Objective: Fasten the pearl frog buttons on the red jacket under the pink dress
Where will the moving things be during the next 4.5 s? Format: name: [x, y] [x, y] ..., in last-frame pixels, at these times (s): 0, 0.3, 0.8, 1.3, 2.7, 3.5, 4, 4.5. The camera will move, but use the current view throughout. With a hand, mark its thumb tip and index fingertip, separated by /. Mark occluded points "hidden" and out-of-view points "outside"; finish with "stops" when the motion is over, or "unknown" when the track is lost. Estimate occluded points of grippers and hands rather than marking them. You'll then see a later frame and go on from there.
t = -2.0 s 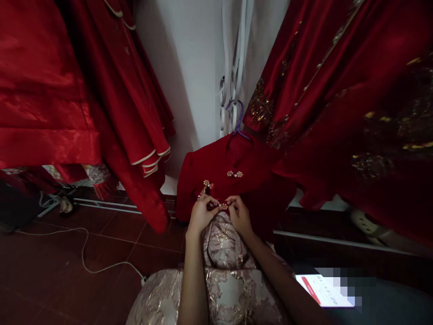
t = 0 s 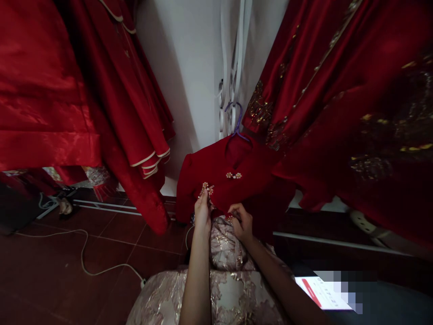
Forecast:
red jacket with pearl buttons: [233, 179] [234, 179] [238, 181] [245, 183] [245, 157] [195, 203] [196, 227] [196, 227]
pink brocade dress: [226, 273] [226, 273] [226, 273] [226, 273] [226, 273] [226, 273] [249, 264] [253, 265]
left hand: [207, 190]/[211, 187] [210, 191]/[211, 188] [228, 184]/[231, 180] [236, 180]/[233, 175] [194, 157]/[193, 148] [189, 196]/[190, 192] [208, 159]/[206, 164] [214, 171]/[214, 172]
right hand: [233, 218]/[230, 214] [231, 217]/[229, 214] [234, 218]/[232, 215] [234, 217]/[232, 215] [259, 156]/[276, 160] [288, 152]/[288, 157] [286, 146]/[285, 148] [297, 146]/[283, 155]

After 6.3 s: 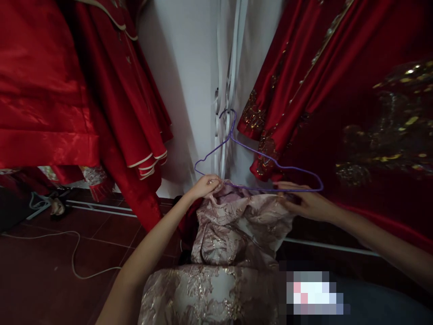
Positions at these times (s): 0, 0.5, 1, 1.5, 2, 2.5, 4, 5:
red jacket with pearl buttons: [189, 226] [189, 226] [189, 226] [189, 226] [189, 226] [189, 226] [196, 192] [193, 175]
left hand: [219, 182]/[220, 188] [217, 181]/[216, 188] [217, 182]/[216, 189] [226, 184]/[226, 192] [193, 176]/[195, 176] [185, 175]/[188, 176] [220, 145]/[217, 150] [211, 145]/[211, 153]
right hand: [279, 200]/[274, 199] [310, 185]/[305, 181] [307, 177]/[308, 174] [270, 161]/[263, 159] [275, 155]/[272, 154] [273, 155]/[270, 155] [272, 155]/[268, 157] [225, 175]/[222, 175]

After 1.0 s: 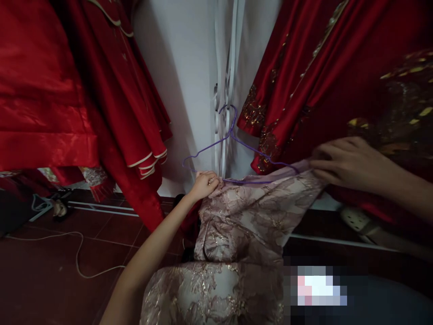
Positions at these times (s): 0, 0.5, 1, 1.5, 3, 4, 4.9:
red jacket with pearl buttons: [190, 226] [190, 226] [190, 226] [190, 226] [198, 190] [196, 172] [243, 164]
left hand: [218, 180]/[217, 186] [226, 181]/[227, 189] [193, 174]/[195, 174] [185, 173]/[188, 174] [220, 142]/[217, 148] [211, 142]/[211, 150] [219, 149]/[217, 149]
right hand: [309, 172]/[310, 170] [271, 157]/[264, 155] [276, 151]/[273, 150] [274, 151]/[271, 151] [273, 151]/[269, 153] [226, 172]/[223, 172] [264, 147]/[260, 145]

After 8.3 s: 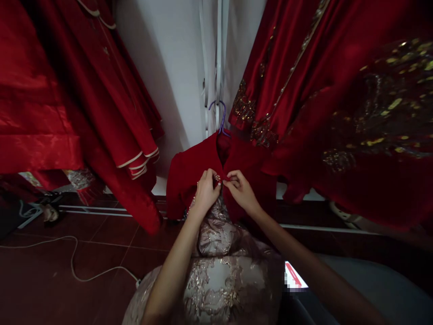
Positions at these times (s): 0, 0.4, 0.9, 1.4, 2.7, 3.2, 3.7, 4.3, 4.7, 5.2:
right hand: [224, 181]/[227, 178] [226, 184]/[222, 178] [226, 182]/[223, 177] [226, 182]/[223, 171] [215, 194]/[219, 193] [217, 197]/[214, 184] [216, 191]/[212, 184] [204, 188]/[203, 185] stops

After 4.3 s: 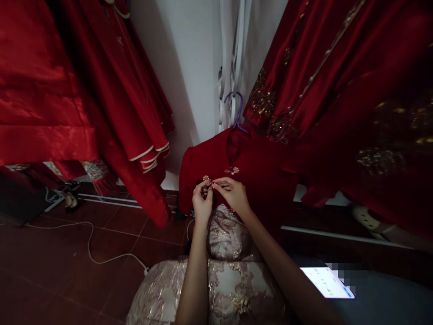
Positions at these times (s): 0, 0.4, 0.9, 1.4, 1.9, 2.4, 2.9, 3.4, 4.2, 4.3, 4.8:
left hand: [211, 188]/[209, 181] [211, 188]/[209, 183] [211, 188]/[211, 183] [209, 187]/[211, 183] [203, 190]/[205, 185] [202, 206]/[201, 189] [206, 200]/[197, 183] [205, 203]/[199, 183] [221, 210]/[221, 200] [222, 208]/[224, 202] [217, 199]/[217, 195]
right hand: [215, 186]/[214, 183] [216, 186]/[213, 184] [217, 185]/[212, 182] [217, 185]/[212, 182] [227, 187]/[222, 185] [241, 205]/[240, 209] [235, 213]/[235, 206] [235, 214]/[238, 208] [235, 206]/[237, 205] [238, 203]/[238, 201] [227, 192]/[227, 192]

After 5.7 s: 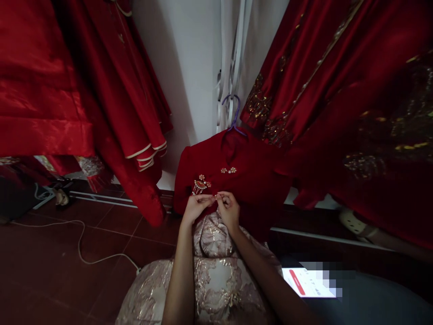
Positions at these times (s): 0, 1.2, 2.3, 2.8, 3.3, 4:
left hand: [214, 202]/[213, 197] [213, 203]/[211, 199] [213, 198]/[215, 198] [205, 182]/[206, 183] [222, 178]/[224, 176] [233, 168]/[237, 169]
right hand: [219, 196]/[218, 194] [226, 196]/[225, 194] [225, 194]/[225, 203] stops

